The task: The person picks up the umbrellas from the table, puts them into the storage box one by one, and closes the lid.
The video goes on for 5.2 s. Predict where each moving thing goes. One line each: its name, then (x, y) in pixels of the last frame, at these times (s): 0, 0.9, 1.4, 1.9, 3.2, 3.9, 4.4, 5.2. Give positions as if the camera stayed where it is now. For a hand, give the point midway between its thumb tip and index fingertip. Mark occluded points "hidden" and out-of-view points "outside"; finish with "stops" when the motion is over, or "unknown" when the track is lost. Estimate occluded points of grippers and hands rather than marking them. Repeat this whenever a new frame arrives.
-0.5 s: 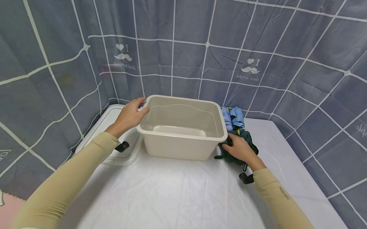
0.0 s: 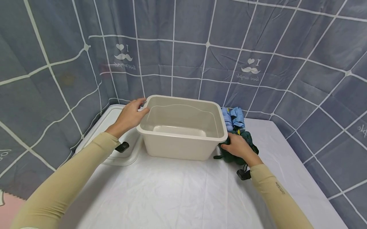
dark green folded umbrella with yellow tag: (227, 151) (226, 151) (224, 151) (225, 149) (238, 119) (223, 106) (204, 103) (176, 110)
right hand: (221, 140) (217, 143) (215, 143) (218, 139) (237, 111) (222, 99) (200, 96) (170, 105)

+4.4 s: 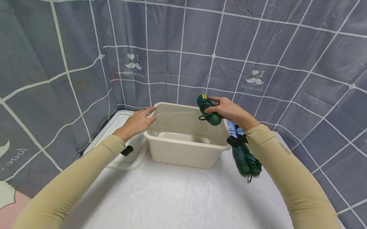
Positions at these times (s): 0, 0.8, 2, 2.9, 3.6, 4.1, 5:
dark green folded umbrella with yellow tag: (209, 110) (182, 116) (167, 126) (165, 131) stops
right hand: (205, 103) (176, 111) (160, 125) (158, 131) (157, 132) (156, 134) (162, 123)

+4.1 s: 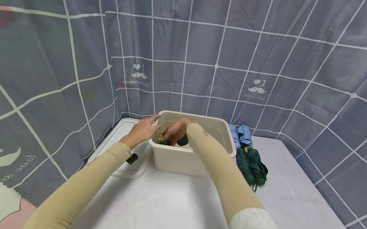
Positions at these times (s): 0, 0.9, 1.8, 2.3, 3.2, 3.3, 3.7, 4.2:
right hand: (160, 141) (166, 130) (193, 126) (213, 123) (239, 129) (241, 131) (244, 137) (246, 144)

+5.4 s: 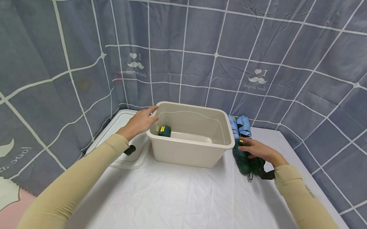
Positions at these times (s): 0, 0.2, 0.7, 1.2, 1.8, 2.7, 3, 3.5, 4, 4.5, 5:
dark green folded umbrella with yellow tag: (241, 158) (241, 158) (240, 157) (239, 158) (238, 157) (237, 157) (237, 157) (243, 144) (246, 133) (242, 125) (232, 117)
right hand: (237, 143) (236, 144) (236, 145) (237, 148) (235, 147) (234, 147) (234, 146) (240, 135) (243, 123) (239, 114) (228, 105)

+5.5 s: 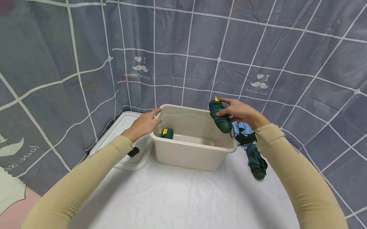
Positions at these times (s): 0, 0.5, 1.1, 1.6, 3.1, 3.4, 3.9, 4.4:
dark green folded umbrella with yellow tag: (220, 116) (207, 117) (193, 122) (186, 126) (178, 134) (176, 135) (177, 135) (179, 135)
right hand: (215, 106) (201, 107) (186, 114) (179, 118) (172, 137) (171, 137) (174, 135) (179, 132)

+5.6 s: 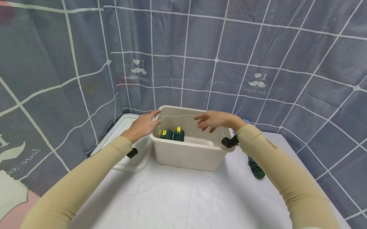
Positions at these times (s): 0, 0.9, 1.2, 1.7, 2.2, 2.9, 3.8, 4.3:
right hand: (193, 123) (222, 120) (229, 120) (240, 124) (249, 130) (258, 137) (257, 149) (254, 150)

